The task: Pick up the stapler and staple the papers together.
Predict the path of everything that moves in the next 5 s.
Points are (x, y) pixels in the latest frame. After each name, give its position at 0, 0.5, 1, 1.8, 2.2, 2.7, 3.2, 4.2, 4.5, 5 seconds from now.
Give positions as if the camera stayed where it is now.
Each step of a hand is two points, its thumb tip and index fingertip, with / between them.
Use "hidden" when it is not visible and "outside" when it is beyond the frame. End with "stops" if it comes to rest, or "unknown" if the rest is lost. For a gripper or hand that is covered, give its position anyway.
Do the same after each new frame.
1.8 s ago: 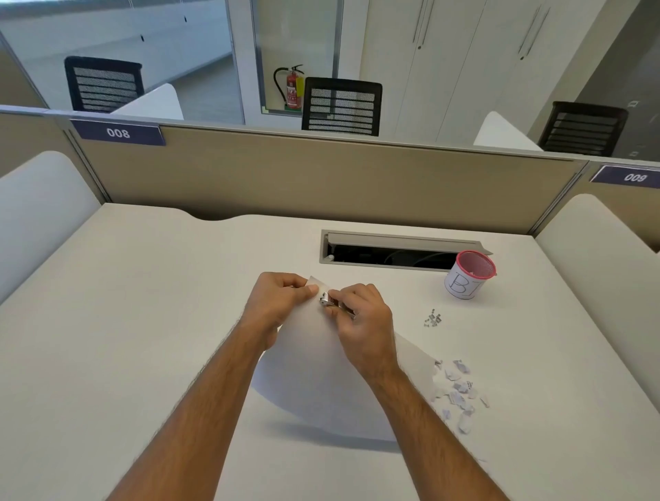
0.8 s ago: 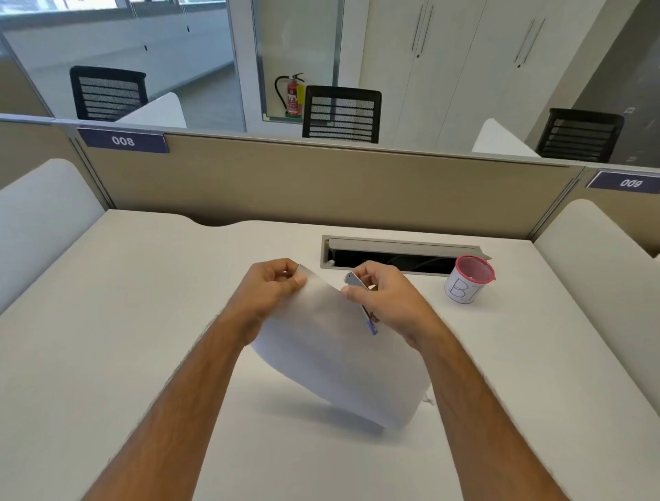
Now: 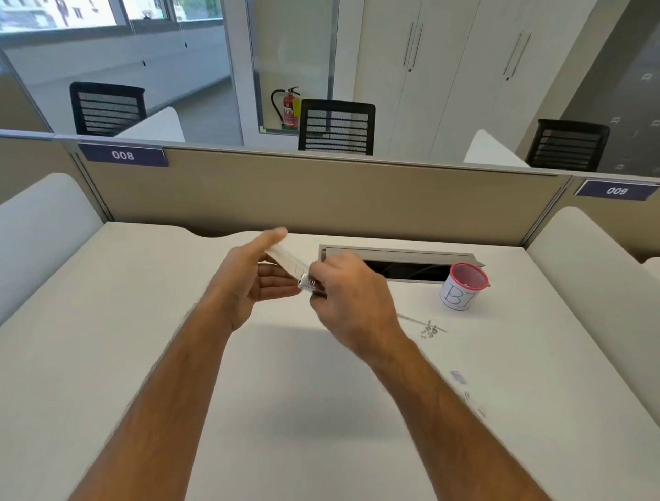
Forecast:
printed paper sheets: (296, 269) (327, 267) (307, 387) (310, 407) (315, 397) (320, 383) (322, 392) (328, 389) (329, 388) (327, 396)
small silver and blue stapler: (312, 284) (318, 296) (312, 314) (306, 328) (311, 322) (317, 312) (318, 316) (325, 316) (318, 303) (307, 307)
left hand: (285, 236)/(295, 259) (269, 270)/(277, 275) (283, 296)/(278, 300) (295, 306)/(304, 311) (298, 305)/(309, 311) (304, 299)/(317, 302) (303, 302)/(315, 309) (296, 307)/(306, 314) (295, 303)/(306, 313) (295, 301)/(308, 316)
right hand: (318, 291)/(318, 288) (311, 296)/(310, 284) (302, 317)/(302, 316) (298, 326)/(298, 330) (307, 317)/(305, 325) (314, 310)/(312, 322) (312, 317)/(311, 313) (323, 301)/(324, 302) (306, 302)/(306, 299) (304, 307)/(303, 304)

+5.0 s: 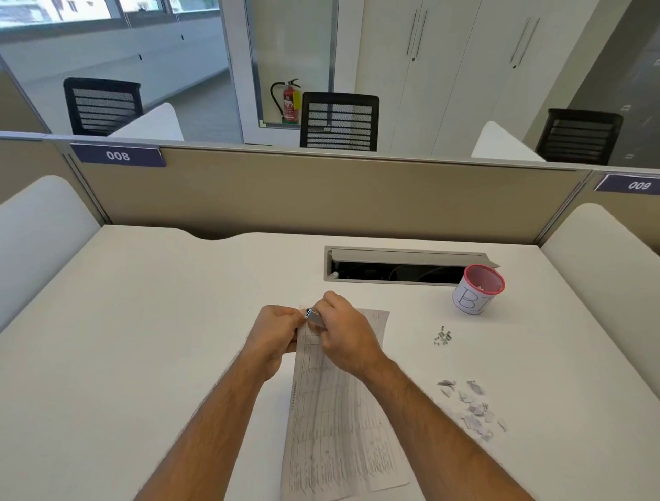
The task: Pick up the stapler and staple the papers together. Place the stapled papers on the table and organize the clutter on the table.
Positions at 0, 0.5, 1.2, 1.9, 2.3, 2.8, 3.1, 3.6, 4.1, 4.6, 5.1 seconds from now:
printed paper sheets: (336, 405) (325, 414) (335, 387) (341, 367) stops
small silver and blue stapler: (316, 318) (319, 319) (347, 318) (359, 315) (362, 319) (386, 300) (395, 293) (396, 295) (408, 297) stops
left hand: (303, 312)/(317, 328) (304, 317)/(304, 338) (287, 308)/(285, 331) (317, 312)/(317, 308) (336, 326)/(341, 327) (351, 311)/(357, 313) (361, 299)/(364, 303) (363, 296)/(366, 299) (368, 294)/(373, 295) (380, 294)/(380, 290) (398, 291)/(403, 289)
right hand: (312, 318)/(311, 315) (314, 319)/(318, 321) (338, 323)/(338, 328) (341, 324)/(344, 322) (341, 328)/(347, 325) (387, 300)/(386, 298) (402, 297)/(397, 289) (397, 298)/(392, 287) (382, 293)/(377, 295) (423, 284)/(418, 286) (489, 268)/(487, 273)

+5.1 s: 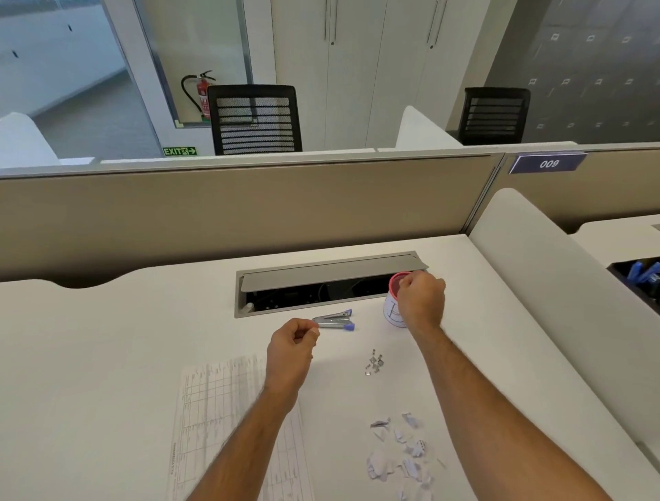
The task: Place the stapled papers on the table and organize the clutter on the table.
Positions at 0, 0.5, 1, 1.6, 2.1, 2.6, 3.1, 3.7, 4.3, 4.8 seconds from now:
printed paper sheets: (232, 426) (232, 426) (232, 426) (239, 462) (236, 465) (230, 463) (218, 472) (233, 466) (225, 386) (227, 401)
left hand: (311, 328)/(316, 324) (307, 331)/(311, 326) (267, 359)/(270, 351) (215, 464)/(194, 442) (215, 497)/(206, 468) (214, 496)/(211, 475) (217, 491)/(210, 470) (221, 470)/(185, 445) (169, 398)/(171, 382) (173, 417)/(180, 408)
right hand: (411, 280)/(410, 285) (428, 286)/(433, 289) (359, 310)/(356, 313) (271, 448)/(298, 412) (264, 470)/(301, 433) (250, 442)/(293, 424) (223, 425)/(256, 429) (273, 430)/(261, 420) (284, 377)/(287, 356) (285, 384)/(291, 364)

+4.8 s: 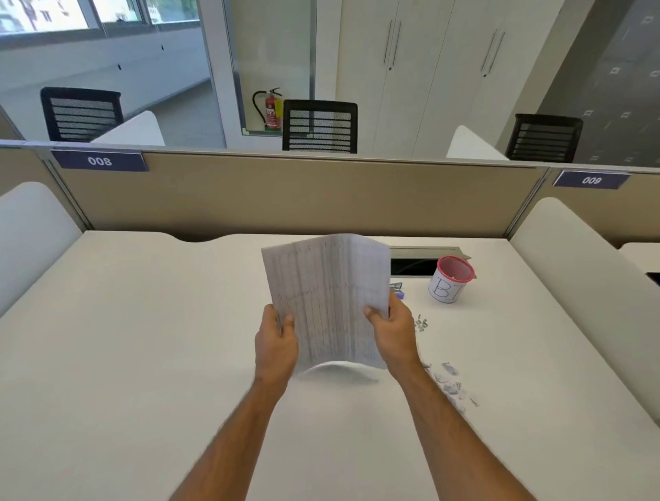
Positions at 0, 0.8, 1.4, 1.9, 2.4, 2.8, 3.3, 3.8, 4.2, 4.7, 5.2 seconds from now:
printed paper sheets: (330, 302) (335, 335) (332, 343) (331, 346) (328, 336) (324, 338) (328, 350) (331, 375) (329, 383) (336, 392) (338, 397)
small silver and blue stapler: (397, 290) (397, 290) (397, 290) (397, 290) (376, 287) (378, 289) (339, 251) (303, 266) (305, 278) (298, 285) (304, 276)
left hand: (288, 313)/(290, 310) (289, 358)/(281, 341) (287, 298)/(286, 294) (295, 303)/(300, 299) (293, 297)/(296, 294) (290, 303)/(293, 299) (295, 310)/(299, 306) (299, 326)/(307, 324) (300, 330)/(306, 329) (305, 332)/(314, 332) (312, 338)/(319, 340)
right hand: (365, 303)/(368, 293) (332, 312)/(333, 301) (361, 334)/(360, 321) (359, 325)/(359, 321) (383, 294)/(376, 280) (385, 287)/(383, 285) (341, 233)/(336, 240) (303, 258)/(307, 250) (299, 270)/(301, 258) (291, 270)/(296, 283) (293, 265)/(301, 287)

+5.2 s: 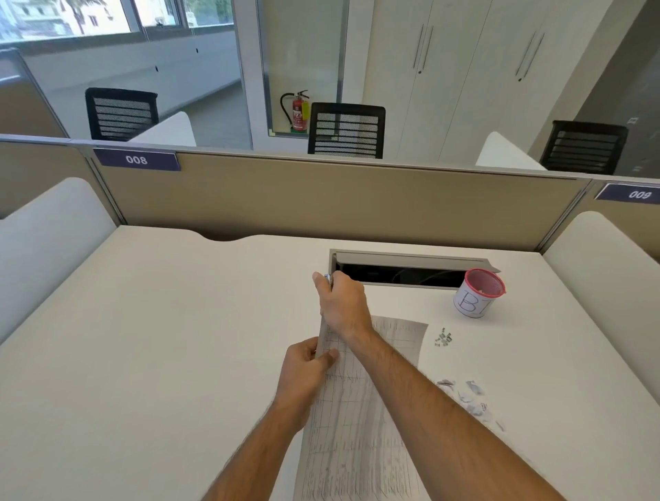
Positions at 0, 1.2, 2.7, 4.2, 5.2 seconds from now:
printed paper sheets: (359, 411) (355, 404) (343, 400) (344, 343) (329, 365)
small silver and blue stapler: (329, 283) (335, 277) (363, 280) (413, 294) (424, 298)
left hand: (334, 347)/(341, 350) (336, 344)/(344, 347) (313, 327)/(317, 329) (313, 287)/(319, 293) (343, 289)/(332, 271)
right hand: (318, 271)/(326, 295) (328, 264)/(332, 292) (371, 258)/(357, 276) (417, 292)/(419, 285) (345, 281)/(326, 282)

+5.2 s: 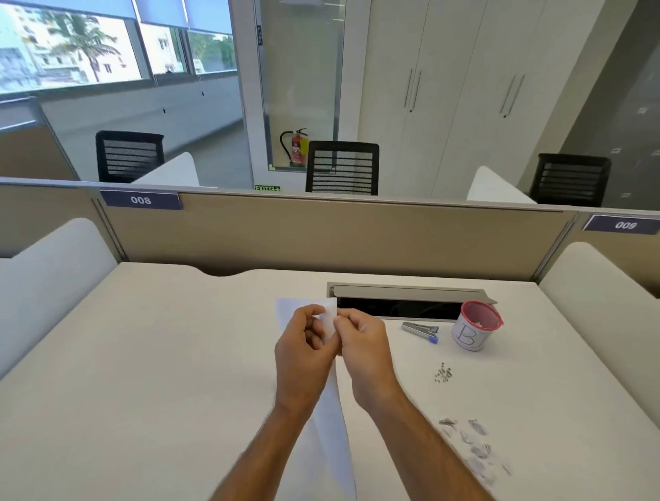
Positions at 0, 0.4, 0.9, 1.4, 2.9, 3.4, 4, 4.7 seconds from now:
printed paper sheets: (325, 408) (343, 400) (349, 351) (342, 316) (292, 300) (290, 305) (290, 302) (299, 311)
left hand: (338, 328)/(327, 310) (349, 329)/(328, 303) (388, 366)/(342, 318) (320, 347)/(327, 332) (253, 324)/(253, 324) (254, 332)/(251, 334) (296, 331)/(287, 321) (413, 429)/(402, 408)
right hand: (340, 320)/(321, 322) (356, 318)/(337, 312) (370, 295)/(364, 303) (341, 287)/(361, 265) (325, 318)/(319, 313) (327, 324)/(327, 321) (334, 329)/(336, 322) (474, 424)/(458, 413)

